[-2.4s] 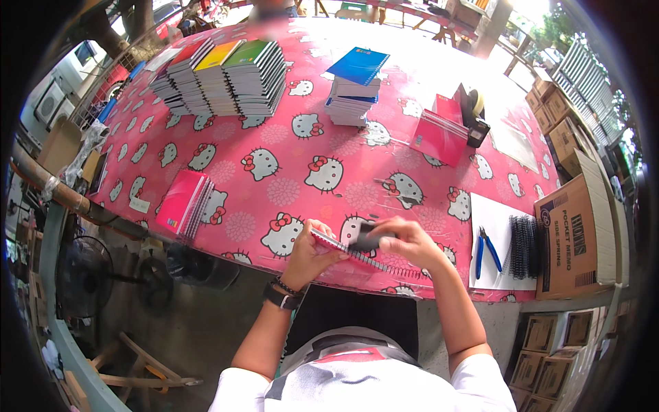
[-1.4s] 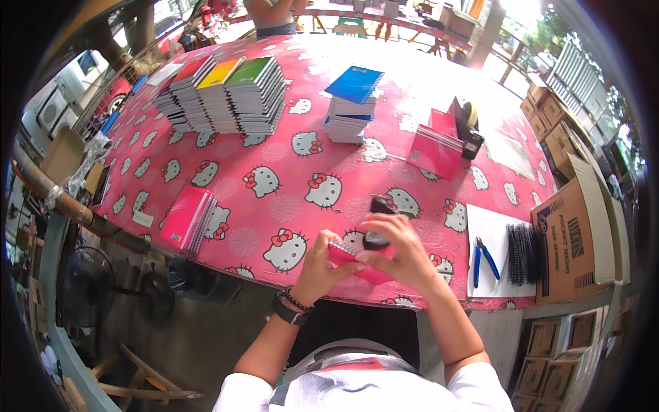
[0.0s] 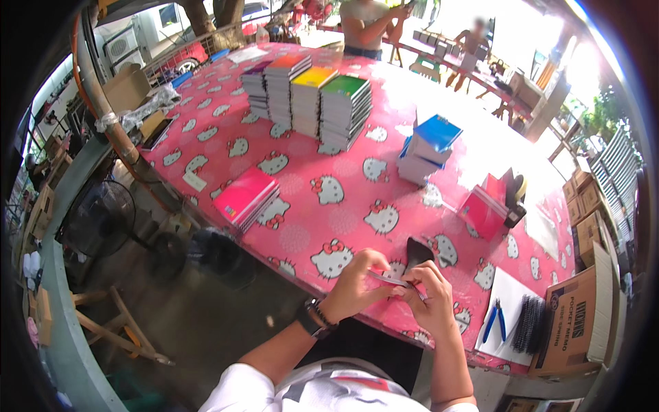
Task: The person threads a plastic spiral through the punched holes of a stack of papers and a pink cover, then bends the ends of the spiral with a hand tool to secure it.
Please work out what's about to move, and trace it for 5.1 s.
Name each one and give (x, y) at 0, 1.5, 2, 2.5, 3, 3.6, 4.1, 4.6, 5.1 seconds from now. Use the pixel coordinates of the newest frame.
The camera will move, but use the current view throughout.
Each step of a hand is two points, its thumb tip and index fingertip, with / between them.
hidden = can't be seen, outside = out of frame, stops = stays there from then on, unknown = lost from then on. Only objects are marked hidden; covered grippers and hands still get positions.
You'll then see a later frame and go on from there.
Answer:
pink pocket notebook: (392, 282) (323, 224) (253, 189) (246, 192) stops
pink pocket notebook: hidden hidden hidden (479, 211) (417, 292) (405, 308) (407, 302) (406, 305) (405, 309)
black plastic spiral: (395, 281) (315, 254) (255, 203) stops
black plastic spiral: hidden hidden hidden hidden hidden hidden (520, 320) (492, 313) (440, 317)
left hand: (393, 285)/(380, 263) (295, 214)/(299, 208) (259, 208)/(239, 163) (281, 203)/(264, 152) (392, 291)/(396, 269) (397, 307)/(418, 300) (398, 302)/(417, 298) (408, 305)/(419, 300) (412, 307)/(421, 301)
right hand: (397, 291)/(405, 278) (414, 264)/(415, 244) (460, 281)/(463, 273) (491, 213)/(495, 206) (430, 302)/(439, 295) (467, 300)/(469, 296) (521, 309)/(524, 310) (491, 315)/(490, 302) (441, 321)/(441, 312)

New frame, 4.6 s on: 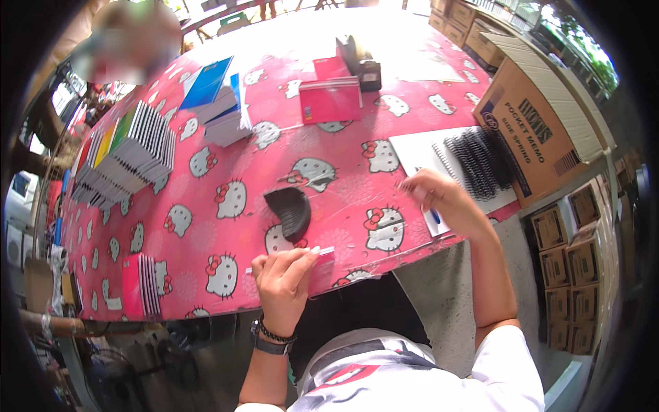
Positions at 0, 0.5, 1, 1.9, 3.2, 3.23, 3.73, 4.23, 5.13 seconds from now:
black curved rubber tool: (290, 212) (290, 212) (290, 212) (299, 211) (321, 234) (319, 235) (304, 237) (286, 253) (297, 213)
pink pocket notebook: (307, 266) (309, 270) (308, 261) (285, 257) (283, 263) (285, 261) (297, 266) (292, 263) (306, 254)
black plastic spiral: (417, 193) (354, 247) (353, 253) hidden (313, 258) (311, 261) (324, 261) (315, 260) (313, 230)
left hand: (311, 262)/(314, 251) (317, 261)/(317, 251) (339, 264)/(340, 248) (343, 256)/(335, 249) (306, 259)/(257, 228) (297, 258)/(238, 228) (299, 263)/(269, 251) (301, 264)/(269, 251) (298, 246)/(284, 238)
right hand: (418, 195)/(404, 183) (359, 250)/(350, 242) (359, 258)/(362, 248) (321, 228)/(294, 195) (334, 244)/(320, 229) (336, 243)/(317, 232) (315, 238)/(301, 233) (294, 258)/(282, 244) (295, 242)/(286, 215)

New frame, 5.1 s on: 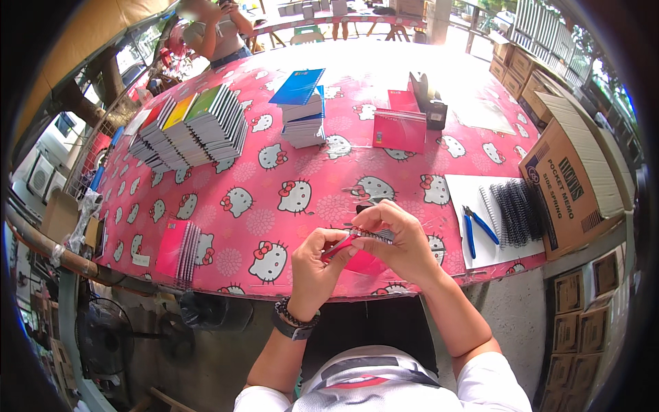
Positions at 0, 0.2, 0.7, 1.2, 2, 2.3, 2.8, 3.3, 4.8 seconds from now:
black curved rubber tool: (364, 210) (364, 210) (364, 210) (364, 210) (364, 210) (364, 210) (364, 210) (371, 227) (379, 218)
pink pocket notebook: (360, 255) (359, 252) (349, 258) (329, 266) (325, 274) (325, 278) (293, 274) (167, 245) (170, 247)
black plastic spiral: (372, 236) (374, 236) (357, 244) (326, 251) (317, 256) (318, 257) (294, 255) (179, 249) (181, 250)
left hand: (355, 248)/(344, 238) (354, 247)/(343, 239) (350, 253)/(342, 245) (345, 252)/(329, 245) (333, 258)/(321, 249) (325, 253)/(319, 247) (282, 247)/(282, 245) (146, 261)/(147, 262) (313, 209)/(298, 193)
right hand: (355, 242)/(353, 217) (353, 244)/(354, 226) (352, 249)/(358, 233) (343, 247)/(343, 238) (329, 255)/(334, 242) (326, 254)/(332, 245) (313, 255)/(319, 225) (367, 250)/(371, 206) (409, 169)/(416, 158)

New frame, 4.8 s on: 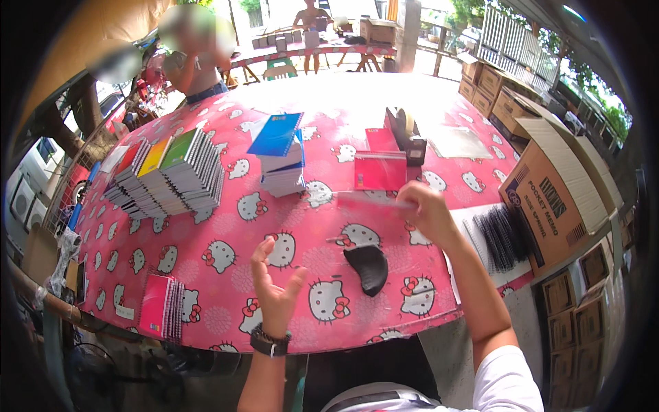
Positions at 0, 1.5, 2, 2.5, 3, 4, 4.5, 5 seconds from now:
black curved rubber tool: (368, 268) (368, 268) (368, 268) (368, 268) (361, 272) (396, 294) (386, 309) (376, 306)
pink pocket notebook: (375, 207) (336, 307) (340, 314) (325, 317) (330, 311) (347, 318) (352, 319) (338, 317)
black plastic spiral: hidden (404, 286) (383, 298) (372, 311) (395, 309) (387, 315) (390, 317) (379, 317)
left hand: (302, 265)/(286, 249) (341, 315)/(352, 302) (342, 316)/(354, 304) (366, 320)/(366, 307) (375, 318)/(373, 309) (357, 328)/(347, 319) (361, 325)/(348, 305) (336, 317)/(290, 287)
right hand: (396, 215)/(403, 203) (402, 294)/(393, 282) (385, 309)/(376, 299) (384, 311)/(369, 293) (369, 297)/(350, 253) (419, 302)/(389, 296) (394, 318)/(374, 305) (391, 318)/(364, 304)

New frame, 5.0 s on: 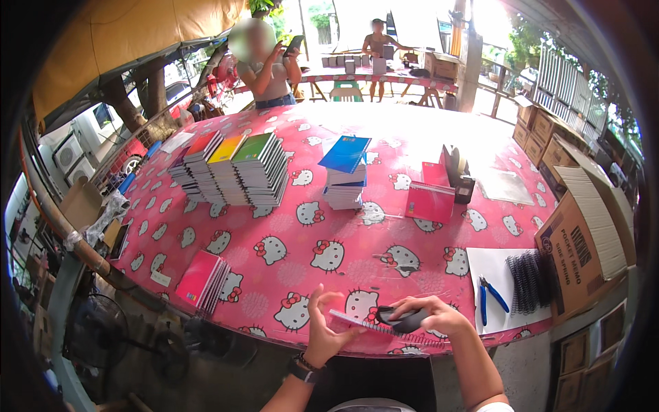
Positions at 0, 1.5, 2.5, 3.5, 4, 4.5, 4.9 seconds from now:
black curved rubber tool: (403, 319) (407, 276) stops
pink pocket notebook: (364, 329) (379, 321) (368, 327) (201, 277) (207, 264) (204, 275) (204, 275)
black plastic spiral: (402, 336) (386, 315) (365, 314) (213, 282) (217, 270) (215, 282) (215, 282)
left hand: (365, 324)/(330, 289) (348, 308)/(347, 294) (360, 317)/(356, 310) (198, 233)/(195, 234) (225, 289)/(195, 253) (219, 294)/(193, 262) (325, 296)/(304, 262)
right hand: (414, 330)/(393, 315) (399, 299)/(404, 269) (358, 321)/(368, 310) (418, 316)/(415, 306) (434, 305)/(432, 298) (439, 202)/(441, 190) (438, 222)/(439, 218)

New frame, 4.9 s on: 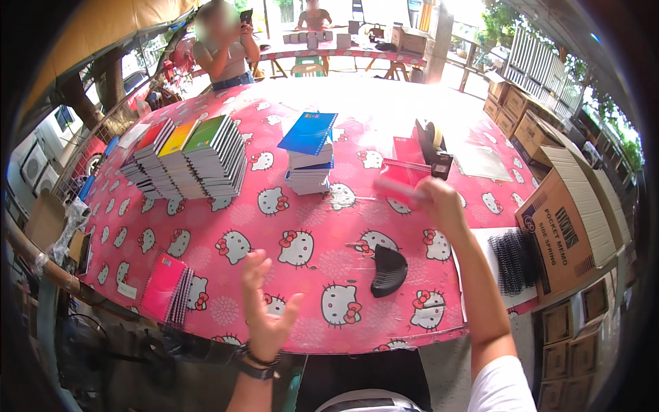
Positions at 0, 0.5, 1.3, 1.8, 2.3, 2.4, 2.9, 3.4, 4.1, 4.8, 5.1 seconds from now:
black curved rubber tool: (389, 271) (389, 271) (389, 271) (389, 271) (389, 271) (389, 271) (389, 271) (389, 271) (388, 275) (386, 323) (388, 309)
pink pocket notebook: (399, 192) (357, 313) (366, 322) (364, 319) (361, 315) (361, 318) (361, 319) (355, 323) (347, 322) (346, 328) (353, 329)
black plastic spiral: hidden hidden hidden (502, 261) (446, 290) (425, 307) (412, 313) (398, 324) (419, 332) (407, 335) (397, 333)
left hand: (300, 297)/(272, 262) (345, 317)/(340, 307) (364, 319)/(370, 314) (367, 314)/(371, 309) (365, 318)/(374, 305) (368, 319)/(377, 307) (371, 320)/(377, 311) (386, 329)/(383, 316) (388, 331)/(376, 321) (363, 333)/(352, 324) (365, 331)/(353, 317)
right hand: (419, 203)/(421, 198) (385, 303)/(385, 295) (494, 257)/(500, 251) (503, 255)/(508, 249) (439, 294)/(435, 268) (417, 315)/(408, 300) (405, 320)/(401, 309) (398, 325)/(388, 301) (385, 297)/(387, 267) (401, 331)/(384, 317) (394, 320)/(384, 307)

